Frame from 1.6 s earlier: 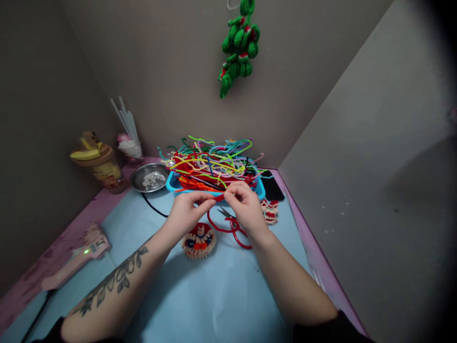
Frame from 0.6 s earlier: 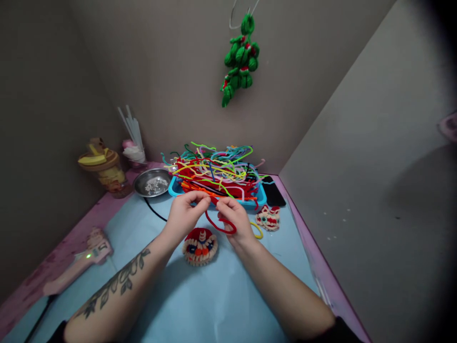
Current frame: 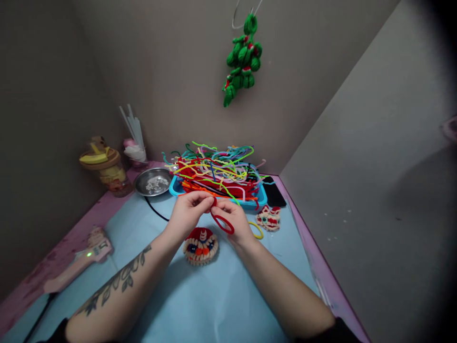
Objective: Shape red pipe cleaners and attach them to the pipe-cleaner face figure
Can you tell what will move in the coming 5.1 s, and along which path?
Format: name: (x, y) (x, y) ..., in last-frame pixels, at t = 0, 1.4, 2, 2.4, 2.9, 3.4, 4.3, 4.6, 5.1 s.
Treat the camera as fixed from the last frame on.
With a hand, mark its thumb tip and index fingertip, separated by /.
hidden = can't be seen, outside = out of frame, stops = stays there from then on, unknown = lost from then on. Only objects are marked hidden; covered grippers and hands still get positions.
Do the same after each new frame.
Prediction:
red pipe cleaner: (214, 205) (214, 205) (217, 206) (214, 210) (213, 210) (216, 206) (224, 204) (226, 207) (226, 211)
left hand: (215, 200)/(214, 203) (217, 203)/(213, 207) (218, 200)/(214, 206) (215, 209)/(215, 210) (214, 205)/(212, 211) (217, 206)/(215, 213) (223, 208)/(219, 215) (224, 211)/(218, 218) (225, 216)/(220, 223)
right hand: (211, 207)/(212, 212) (214, 208)/(216, 215) (213, 207)/(218, 215) (215, 214)/(217, 220) (213, 214)/(214, 214) (217, 208)/(220, 212) (233, 197)/(230, 195) (231, 203)/(229, 201) (234, 205)/(232, 208)

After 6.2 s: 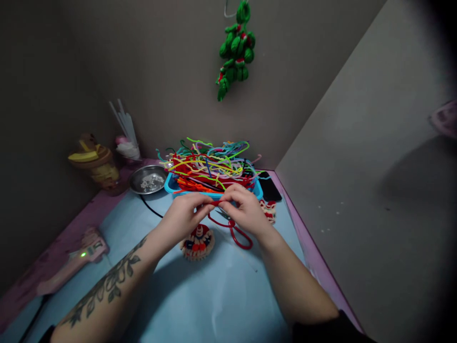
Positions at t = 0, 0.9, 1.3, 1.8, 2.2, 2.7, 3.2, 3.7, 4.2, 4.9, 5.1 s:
left hand: (214, 207)/(216, 208) (212, 201)/(214, 201) (214, 203)/(215, 208) (217, 208)/(218, 209) (219, 208)/(219, 208) (221, 208)/(219, 208) (219, 209)/(214, 214) (211, 211)/(211, 218) (204, 211)/(209, 214) (213, 204)/(213, 206) (213, 203)/(212, 206)
right hand: (220, 202)/(219, 207) (214, 199)/(215, 203) (218, 200)/(216, 197) (224, 196)/(225, 203) (227, 192)/(227, 199) (226, 192)/(226, 198) (227, 192)/(223, 193) (218, 206)/(211, 200) (212, 209)/(208, 209) (218, 197)/(218, 203) (218, 197)/(219, 202)

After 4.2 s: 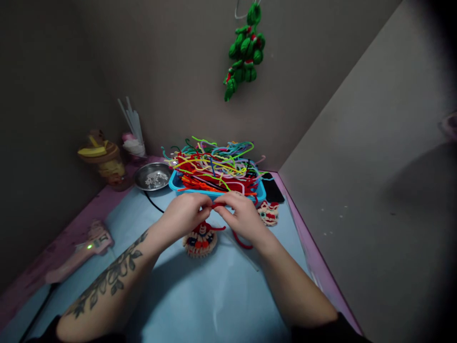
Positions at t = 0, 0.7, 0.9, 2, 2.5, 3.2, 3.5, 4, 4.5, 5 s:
red pipe cleaner: (216, 205) (219, 201) (219, 200) (219, 199) (216, 203) (220, 201) (223, 199) (221, 202) (220, 206) (221, 201)
left hand: (208, 209)/(212, 212) (217, 202)/(217, 204) (218, 201)/(216, 204) (218, 199)/(216, 203) (214, 206)/(213, 212) (220, 203)/(220, 206) (223, 204)/(225, 204) (221, 206)/(220, 210) (218, 204)/(219, 203) (221, 201)/(221, 201)
right hand: (216, 207)/(212, 207) (222, 196)/(222, 201) (223, 195)/(224, 201) (221, 196)/(222, 200) (218, 203)/(215, 205) (221, 197)/(222, 202) (226, 192)/(226, 195) (222, 196)/(223, 201) (221, 200)/(221, 207) (222, 195)/(222, 199)

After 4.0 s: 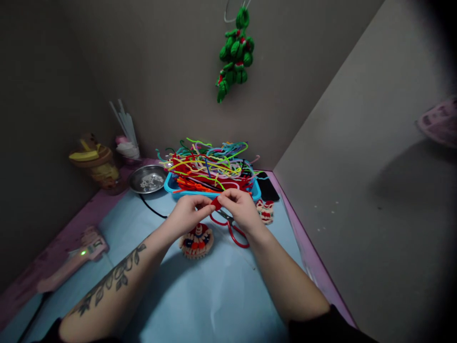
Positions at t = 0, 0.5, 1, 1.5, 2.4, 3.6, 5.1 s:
right hand: (217, 197)/(219, 202) (216, 201)/(217, 208) (217, 196)/(217, 200) (217, 196)/(218, 199) (221, 202)/(221, 204) (223, 193)/(224, 200) (224, 200)/(218, 191)

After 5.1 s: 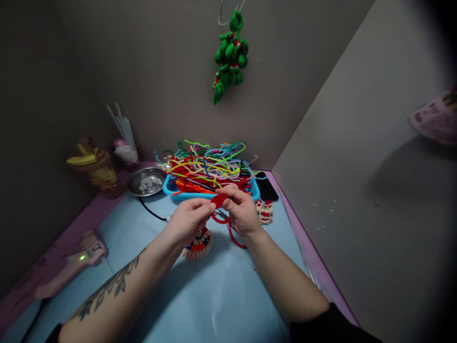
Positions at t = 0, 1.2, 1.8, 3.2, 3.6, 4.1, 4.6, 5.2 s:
left hand: (218, 204)/(212, 214) (215, 207)/(212, 213) (218, 207)/(214, 214) (212, 198)/(209, 202) (215, 201)/(210, 209) (215, 200)/(213, 197) (219, 206)/(213, 203) (219, 207)/(213, 204)
right hand: (222, 201)/(216, 192) (224, 196)/(224, 203) (221, 196)/(221, 199) (218, 194)/(222, 201) (221, 195)/(225, 200) (220, 194)/(224, 202) (219, 200)/(223, 205) (217, 203)/(220, 205)

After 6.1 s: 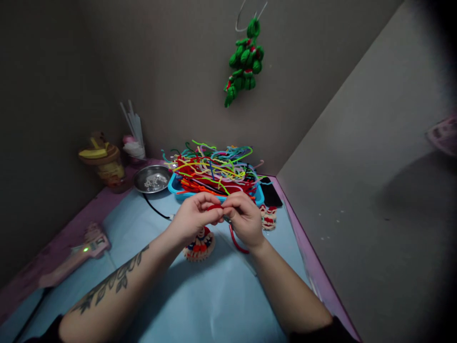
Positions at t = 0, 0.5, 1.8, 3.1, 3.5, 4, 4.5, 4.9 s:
left hand: (225, 211)/(219, 205) (225, 211)/(218, 204) (224, 206)/(216, 201) (222, 208)/(220, 205) (222, 208)/(218, 212) (220, 202)/(216, 206) stops
right hand: (225, 209)/(222, 209) (226, 210)/(222, 210) (223, 207)/(219, 206) (231, 197)/(229, 202) (229, 198)/(229, 203) (226, 197)/(222, 195) (223, 201)/(224, 204) (221, 205)/(222, 211)

